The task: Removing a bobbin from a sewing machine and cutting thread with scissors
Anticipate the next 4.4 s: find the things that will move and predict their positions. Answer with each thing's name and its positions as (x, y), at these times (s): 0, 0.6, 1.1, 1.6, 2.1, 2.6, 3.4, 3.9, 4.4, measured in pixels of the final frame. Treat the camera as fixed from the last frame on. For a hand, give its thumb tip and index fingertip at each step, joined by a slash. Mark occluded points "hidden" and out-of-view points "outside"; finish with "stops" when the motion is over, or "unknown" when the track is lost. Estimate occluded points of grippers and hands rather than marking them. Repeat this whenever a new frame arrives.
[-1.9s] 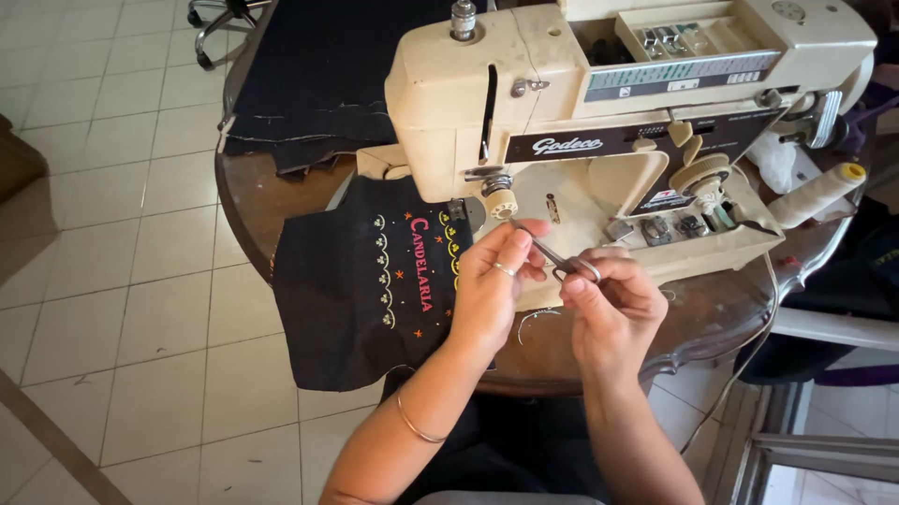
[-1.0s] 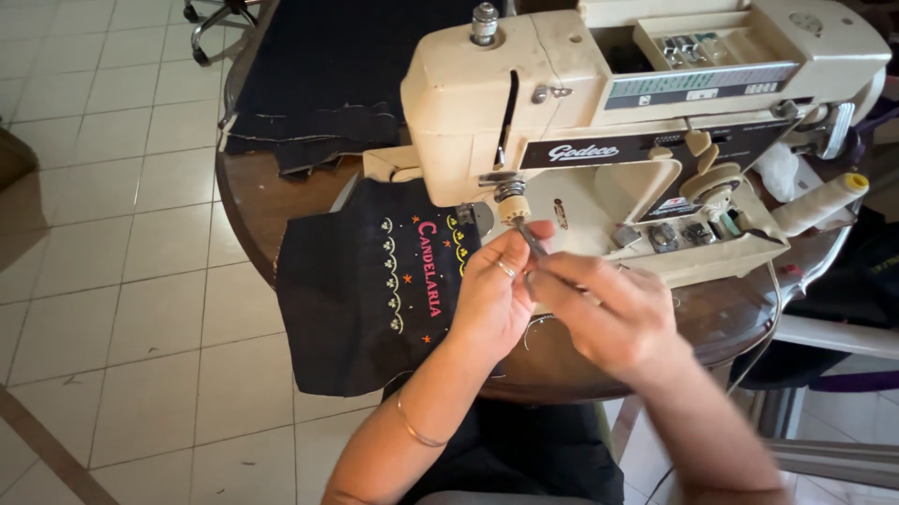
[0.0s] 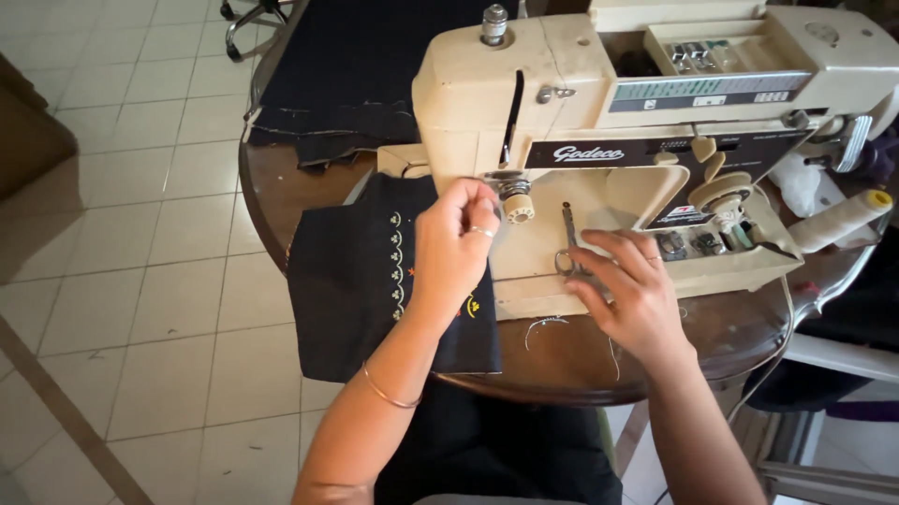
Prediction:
small metal scissors: (572, 244) (571, 249) (557, 266) (581, 283) (553, 269) (554, 266) (548, 259) (527, 249) (512, 286)
thin dark sewing thread: (497, 196) (438, 234) (458, 227) (478, 220) (498, 213) (477, 216) (452, 234) (435, 248) hidden
left hand: (486, 204)/(496, 204) (368, 222)/(358, 213) (496, 229)/(482, 210) (490, 223)/(494, 226) (483, 201)/(491, 214) (444, 212)/(450, 225) (403, 237)/(406, 260) (359, 274)/(355, 293) (289, 294)/(285, 306)
right hand: (565, 279)/(572, 251) (587, 270)/(588, 261) (525, 325)/(539, 265) (567, 288)/(572, 277) (549, 270)/(558, 273) (550, 267)/(555, 263) (543, 267)/(545, 262) (553, 252)/(535, 265) (509, 304)/(522, 312)

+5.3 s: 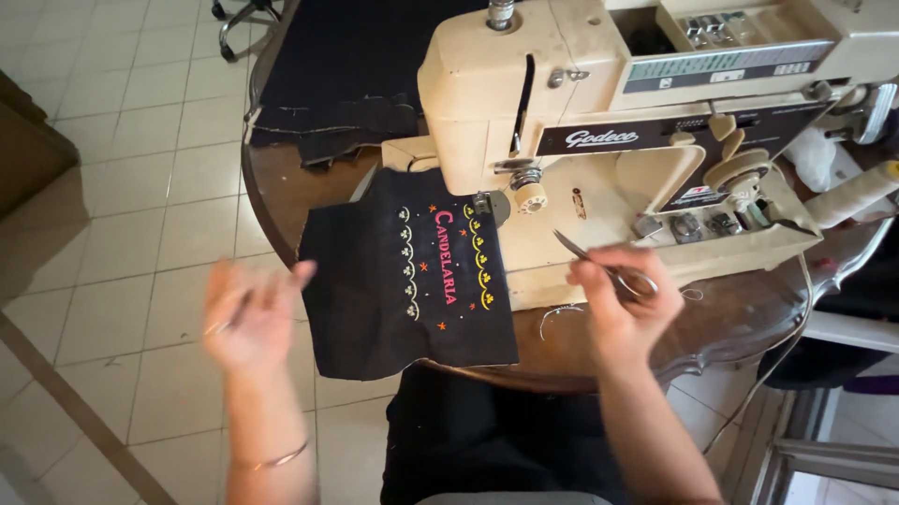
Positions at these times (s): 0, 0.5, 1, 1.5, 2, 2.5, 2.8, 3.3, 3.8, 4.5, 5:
small metal scissors: (598, 267) (576, 248) (572, 248) (569, 254) (622, 265) (606, 240) (601, 191) (581, 182) (567, 180) (570, 221) (570, 223)
thin dark sewing thread: hidden hidden (519, 204) (522, 206) (476, 207) (437, 209) (439, 204) (438, 206) (414, 206) hidden hidden
left hand: (236, 288)/(231, 296) (503, 222)/(511, 213) (479, 220)/(510, 210) (484, 221)/(510, 207) (466, 212)/(486, 214) (373, 248)/(372, 248) (368, 251)/(374, 250) (368, 248)/(371, 248) (300, 246)/(284, 250) (218, 281)/(206, 288) (326, 235)/(316, 203)
right hand: (576, 259)/(593, 254) (560, 240)/(571, 238) (559, 240)/(568, 239) (551, 239)/(554, 240) (601, 253)/(602, 258) (598, 240)/(590, 232) (596, 197)/(602, 189) (586, 185)/(585, 179) (576, 186)/(574, 180) (539, 242)/(557, 192) (566, 228)/(574, 226)

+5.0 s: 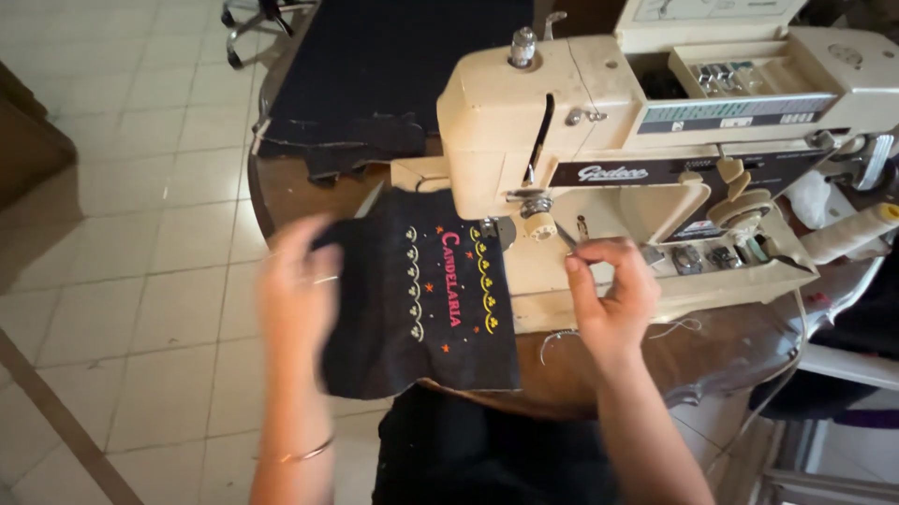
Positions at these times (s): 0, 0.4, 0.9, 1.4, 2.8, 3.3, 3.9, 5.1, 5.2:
left hand: (331, 251)/(323, 219) (518, 229)/(510, 253) (536, 160)/(521, 168) (514, 143)/(512, 162) (510, 214)/(509, 225) (541, 224)/(549, 223) (478, 211)/(479, 217) (488, 233)/(489, 228) (498, 235)/(500, 236)
right hand: (570, 254)/(579, 253) (553, 263)/(546, 250) (559, 227)/(545, 197) (553, 227)/(538, 203) (583, 249)/(568, 241) (579, 252)/(565, 243) (579, 257)/(564, 250) stops

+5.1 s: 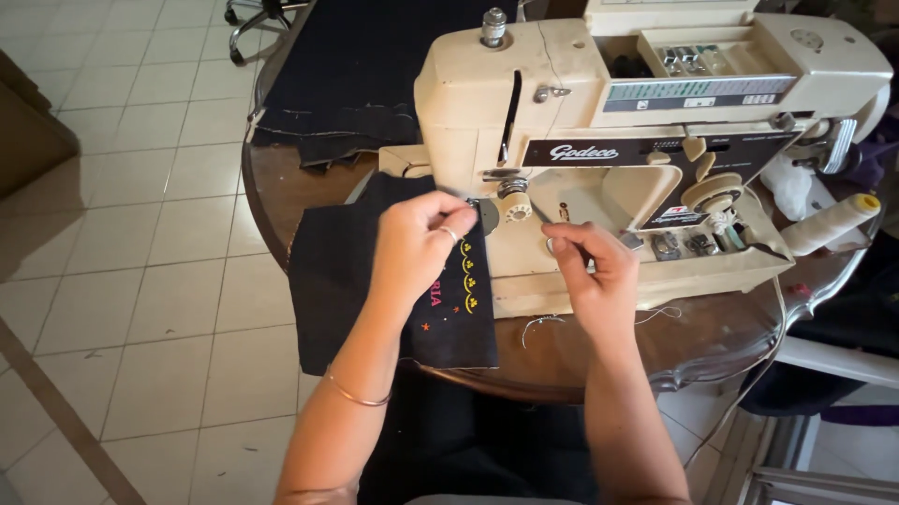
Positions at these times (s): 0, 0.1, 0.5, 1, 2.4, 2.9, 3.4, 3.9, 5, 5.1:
thin dark sewing thread: hidden hidden hidden hidden (495, 91) (520, 102) (517, 157) (514, 199) (458, 239) (461, 231)
left hand: (472, 212)/(474, 208) (483, 214)/(485, 216) (483, 168)/(482, 186) (569, 167)/(562, 172) outside/(450, 14) outside/(489, 32) (362, 213)/(287, 241) (475, 212)/(437, 203) (460, 232)/(463, 239) (458, 227)/(465, 235)
right hand: (554, 239)/(542, 232) (553, 238)/(541, 231) (559, 237)/(547, 231) (585, 241)/(573, 233) (533, 188)/(504, 162) (540, 187)/(511, 153) (552, 188)/(537, 170) (542, 195)/(551, 196) (391, 409)/(400, 414) (426, 399)/(409, 394)

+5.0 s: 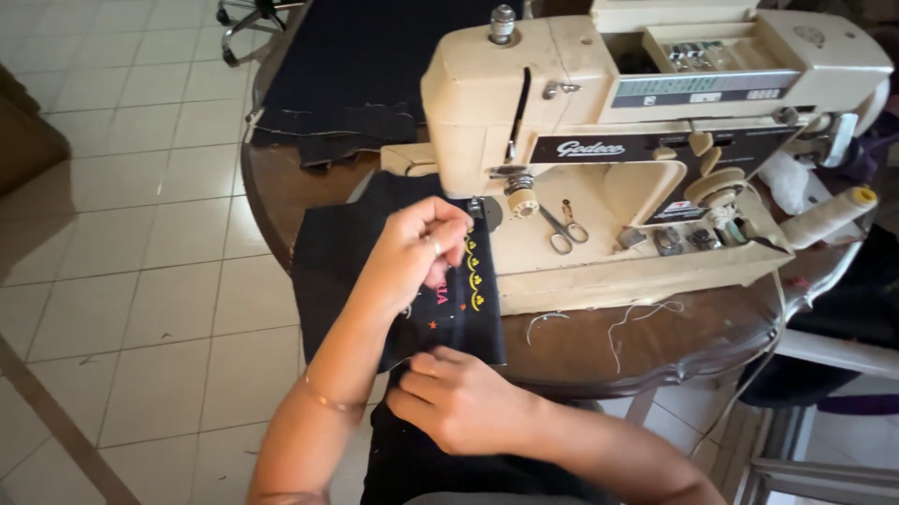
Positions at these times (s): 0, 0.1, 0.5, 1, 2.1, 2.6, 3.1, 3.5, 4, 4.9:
small metal scissors: (560, 229) (560, 229) (560, 229) (560, 229) (554, 224) hidden hidden hidden (574, 253) (564, 243)
thin dark sewing thread: (464, 231) (466, 224) (486, 205) (471, 222) (494, 286) (483, 300) (513, 266) (496, 251) (492, 250) (506, 271)
left hand: (465, 225)/(467, 232) (462, 220)/(468, 228) (483, 200)/(469, 214) (472, 214)/(472, 213) (509, 327)/(502, 322) (478, 325)/(486, 318) (520, 305)/(517, 296) (489, 285)/(489, 285) (478, 273)/(481, 276) (493, 312)/(498, 307)
right hand: (400, 399)/(408, 405) (434, 389)/(417, 385) (528, 330)/(514, 317) (503, 256)/(489, 232) (545, 236)/(544, 209) (544, 223)/(546, 207) (563, 222)/(562, 217) (584, 218)/(577, 204) (549, 265)/(537, 258) (577, 254)/(583, 258)

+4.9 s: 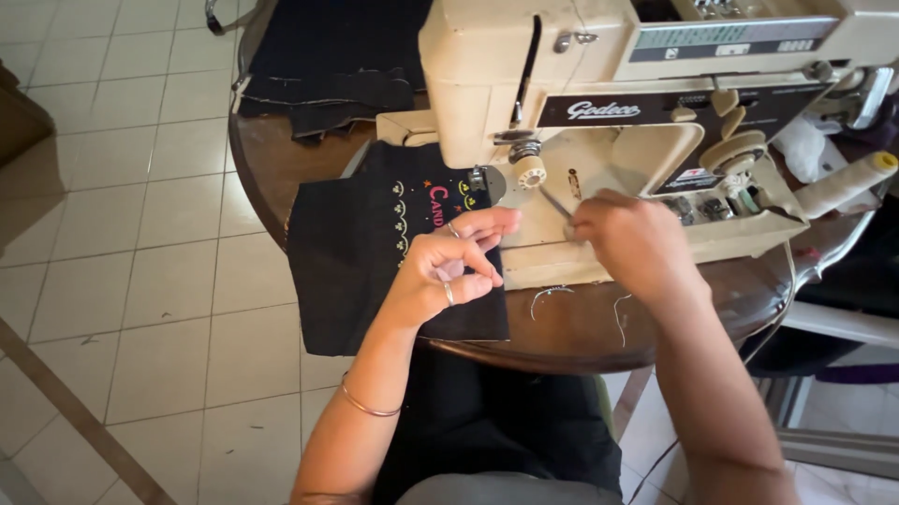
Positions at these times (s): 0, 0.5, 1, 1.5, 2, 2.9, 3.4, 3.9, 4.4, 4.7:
thin dark sewing thread: (506, 245) (500, 241) (540, 245) (546, 220) (595, 256) (468, 184) (468, 171) stops
left hand: (493, 289)/(498, 283) (491, 278)/(494, 281) (529, 339)/(536, 338) (554, 444)/(597, 412) (611, 274)/(615, 246) (461, 186)/(462, 182) (466, 167)/(456, 168) (462, 165)/(447, 169) stops
right hand: (579, 227)/(585, 231) (512, 231)/(498, 237) (571, 272)/(574, 274) (601, 261)/(601, 256) (608, 265)/(603, 263) (562, 297)/(565, 293) (558, 303)/(560, 299) stops

